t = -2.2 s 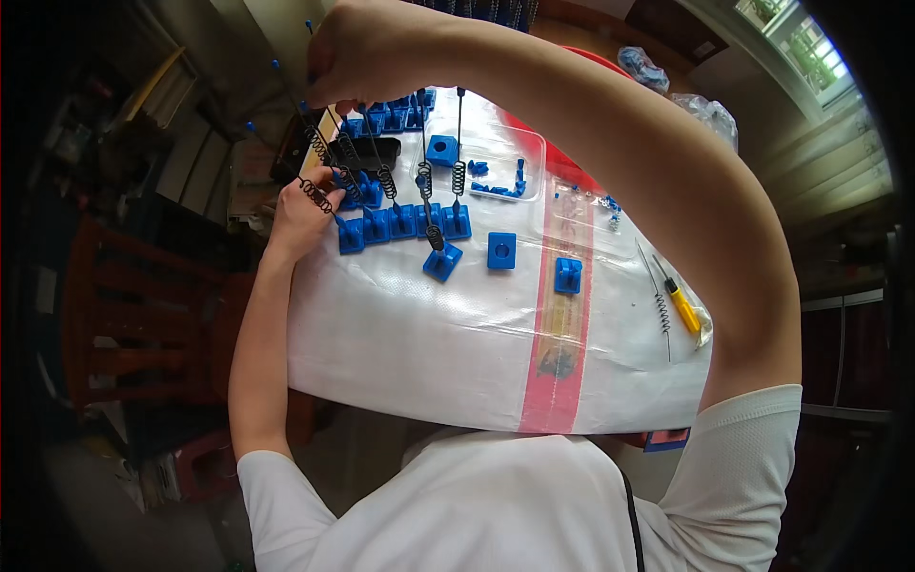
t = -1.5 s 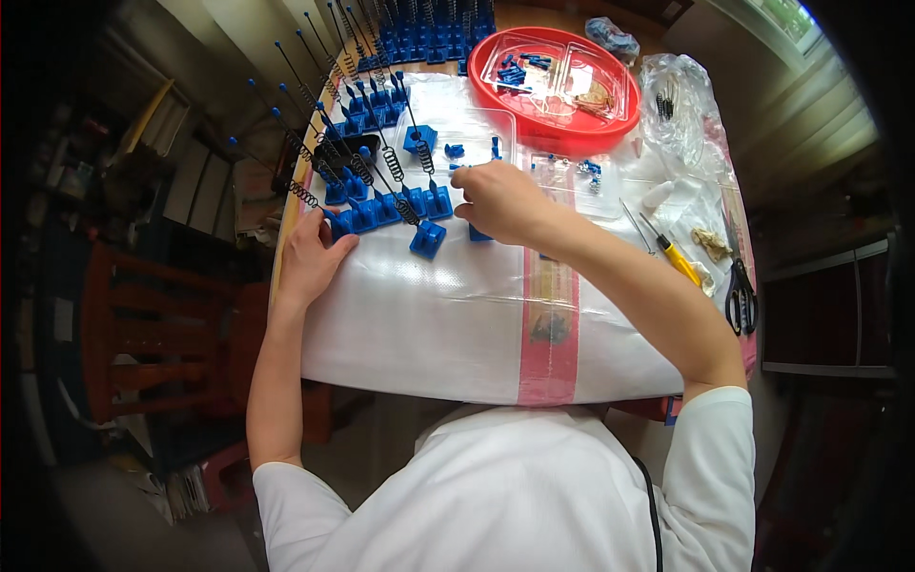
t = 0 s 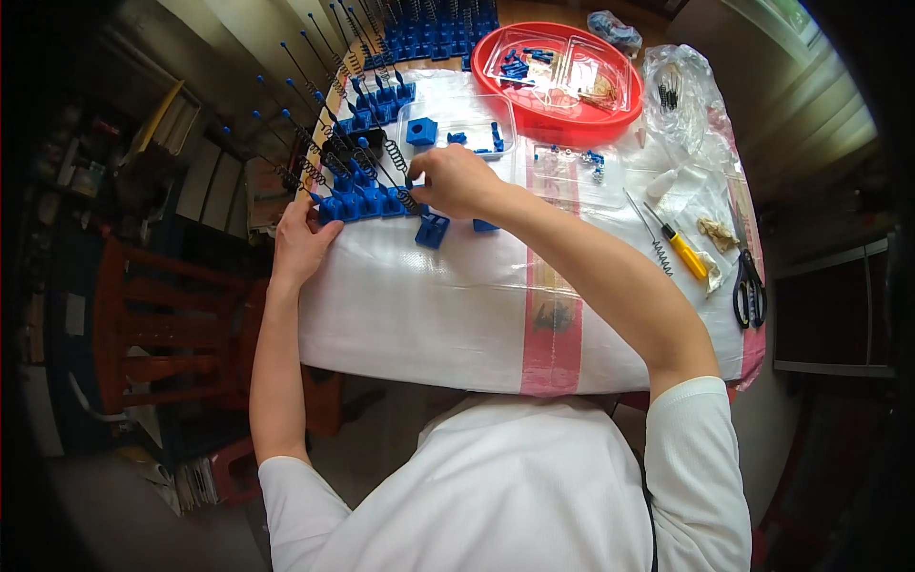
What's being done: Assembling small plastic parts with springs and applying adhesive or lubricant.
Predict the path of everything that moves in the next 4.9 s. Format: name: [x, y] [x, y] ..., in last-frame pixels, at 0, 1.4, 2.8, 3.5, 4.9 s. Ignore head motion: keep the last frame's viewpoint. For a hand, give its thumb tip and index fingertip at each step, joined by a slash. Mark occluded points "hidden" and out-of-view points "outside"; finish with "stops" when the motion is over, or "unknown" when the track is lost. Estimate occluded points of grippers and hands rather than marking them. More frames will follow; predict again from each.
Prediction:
spring antenna with blue square base: [430, 227] [430, 227] [448, 213] [528, 257] [544, 275]
spring antenna with blue square base: [416, 196] [383, 167] stops
left hand: [338, 224]/[320, 208] [349, 224]/[321, 196] [369, 240]/[370, 216] [536, 236]/[541, 247] [554, 250]/[565, 261]
right hand: [419, 194]/[419, 184] [377, 166]/[386, 157] [460, 184]/[468, 183] [573, 224]/[560, 211] [564, 242]/[548, 239]

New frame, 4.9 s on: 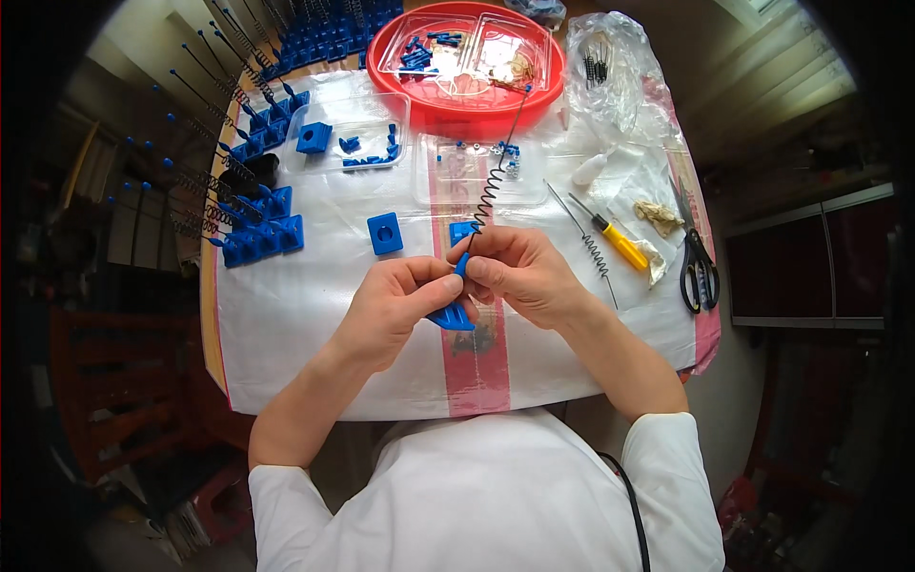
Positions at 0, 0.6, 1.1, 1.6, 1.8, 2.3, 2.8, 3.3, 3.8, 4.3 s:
spring antenna with blue square base: [453, 302] [449, 308] [433, 304] [438, 304] [438, 305] [438, 306] [434, 299] [382, 315] [317, 219] [303, 194]
left hand: [458, 278]/[475, 285] [457, 284]/[466, 285] [442, 292]/[445, 301] [450, 292]/[452, 301] [448, 290]/[457, 303] [453, 293]/[457, 302] [442, 288]/[454, 282] [385, 321]/[386, 306] [242, 290]/[220, 263] [236, 259]/[226, 234]
right hand: [470, 264]/[453, 262] [469, 267]/[457, 266] [520, 227]/[489, 203] [535, 212]/[511, 209] [538, 212]/[512, 209] [539, 214]/[515, 211] [612, 168]/[523, 166] [517, 185]/[493, 176] [261, 150]/[260, 132] [230, 136]/[235, 124]

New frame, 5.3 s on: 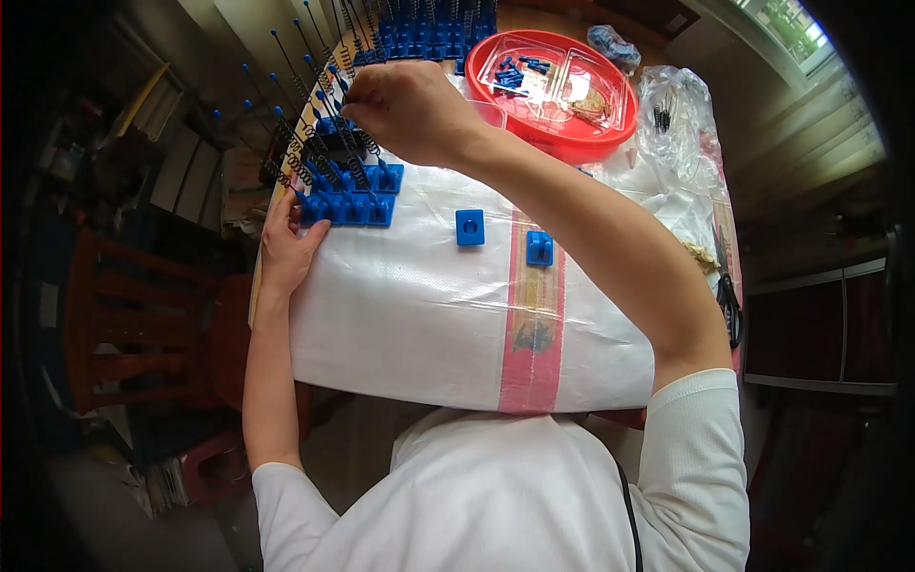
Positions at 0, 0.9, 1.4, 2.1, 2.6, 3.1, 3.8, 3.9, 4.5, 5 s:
spring antenna with blue square base: [402, 88] [402, 88] [402, 88] [395, 88] [400, 72] [485, 227] [445, 292] [437, 301] [427, 300] [491, 294]
left hand: [325, 224]/[303, 187] [530, 259]/[540, 226] [529, 265]/[541, 259] [507, 285]/[494, 288] [505, 274]/[515, 266] [485, 225]/[465, 170] [462, 300]/[468, 297] [455, 310]/[459, 310] [454, 305]/[456, 307] [512, 307]/[520, 294]
right hand: [348, 108]/[354, 103] [632, 128]/[538, 105] [624, 112]/[578, 107] [383, 54]/[394, 36] [385, 37]/[389, 31] [551, 179]/[544, 165] [638, 259]/[639, 242] [632, 270]/[637, 259] [629, 280]/[637, 271] [620, 269]/[612, 227]

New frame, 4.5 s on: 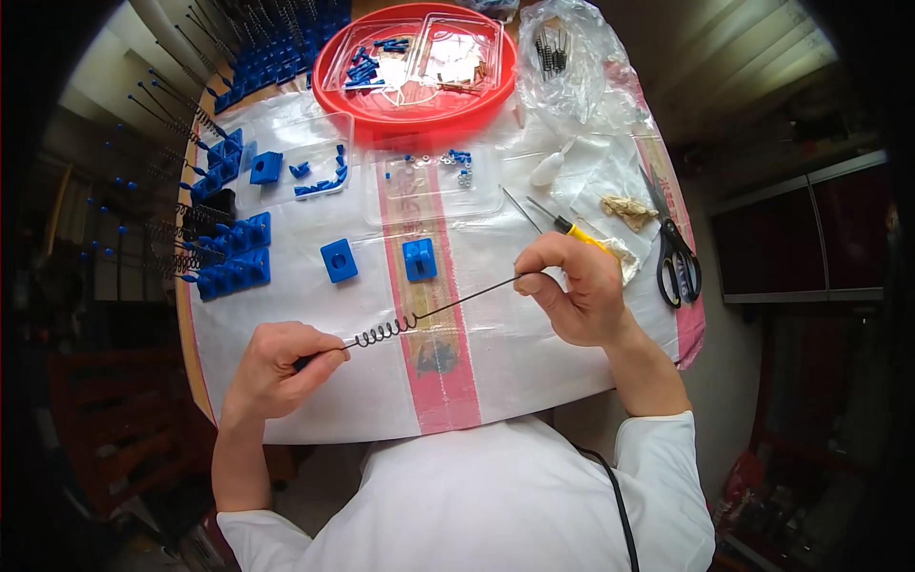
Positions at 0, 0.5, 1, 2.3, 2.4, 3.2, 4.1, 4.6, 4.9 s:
spring antenna with blue square base: [307, 360] [375, 330] [404, 317] [430, 325] [430, 325] [430, 327] [436, 331] stops
left hand: [337, 356]/[340, 356] [390, 346]/[399, 327] [420, 349]/[425, 302] [413, 315]/[449, 323] [409, 313]/[449, 325] [423, 333]/[442, 301] [410, 323]/[443, 314] [403, 314]/[443, 319] [417, 331]/[443, 311]
right hand: [519, 282]/[526, 269] [500, 275]/[485, 222] [506, 248]/[491, 242] [468, 289]/[456, 285] [467, 290]/[454, 285] [466, 290]/[447, 286] [471, 290]/[450, 286] [471, 291]/[453, 288] [473, 292]/[454, 277]

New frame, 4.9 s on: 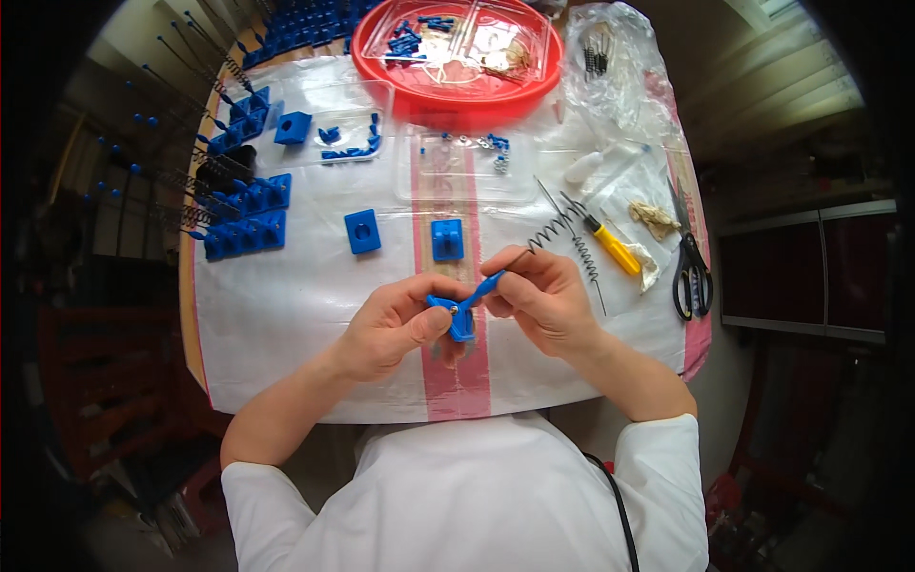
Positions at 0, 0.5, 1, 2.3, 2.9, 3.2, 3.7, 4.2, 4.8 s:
spring antenna with blue square base: [459, 315] [418, 238] [286, 67] [317, 62] [321, 64] stops
spring antenna with blue square base: [254, 122] [254, 122] [254, 122] [254, 122] [254, 122] [254, 122] [261, 112] [255, 61] [394, 257]
left hand: [444, 312]/[470, 294] [409, 274]/[385, 207] [427, 310]/[433, 302] [427, 300]/[435, 292] [427, 300]/[434, 294] [429, 306]/[435, 295] [425, 293]/[432, 287] [417, 282]/[423, 271] [403, 270]/[399, 220]
right hand: [505, 278]/[486, 260] [545, 67]/[514, 74] outside outside outside [297, 1]/outside [230, 80]/[256, 54] [266, 3]/[283, 3] [505, 167]/[485, 177]

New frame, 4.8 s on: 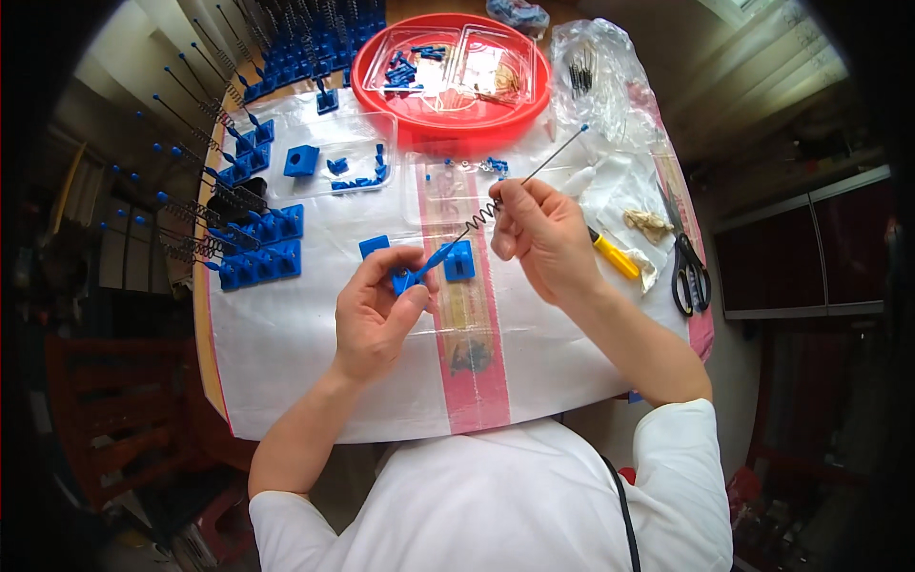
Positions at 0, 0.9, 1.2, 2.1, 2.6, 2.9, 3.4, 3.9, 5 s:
spring antenna with blue square base: [410, 279] [443, 306] [440, 307] [438, 316] [430, 316] [448, 302] [429, 311] [412, 301] [388, 292]
left hand: [420, 290]/[414, 243] [456, 327]/[458, 285] [462, 326]/[455, 283] [447, 309]/[443, 296] [451, 311]/[448, 302] [444, 300]/[445, 288] [451, 309]/[438, 280] [430, 292]/[424, 280] [417, 287]/[411, 279]
right hand: [508, 189]/[490, 199] [484, 280]/[468, 272] [482, 279]/[467, 271] [468, 292]/[456, 284] [469, 294]/[457, 285] [472, 294]/[461, 281] [473, 293]/[463, 279] [516, 255]/[499, 234] [589, 202]/[572, 182]

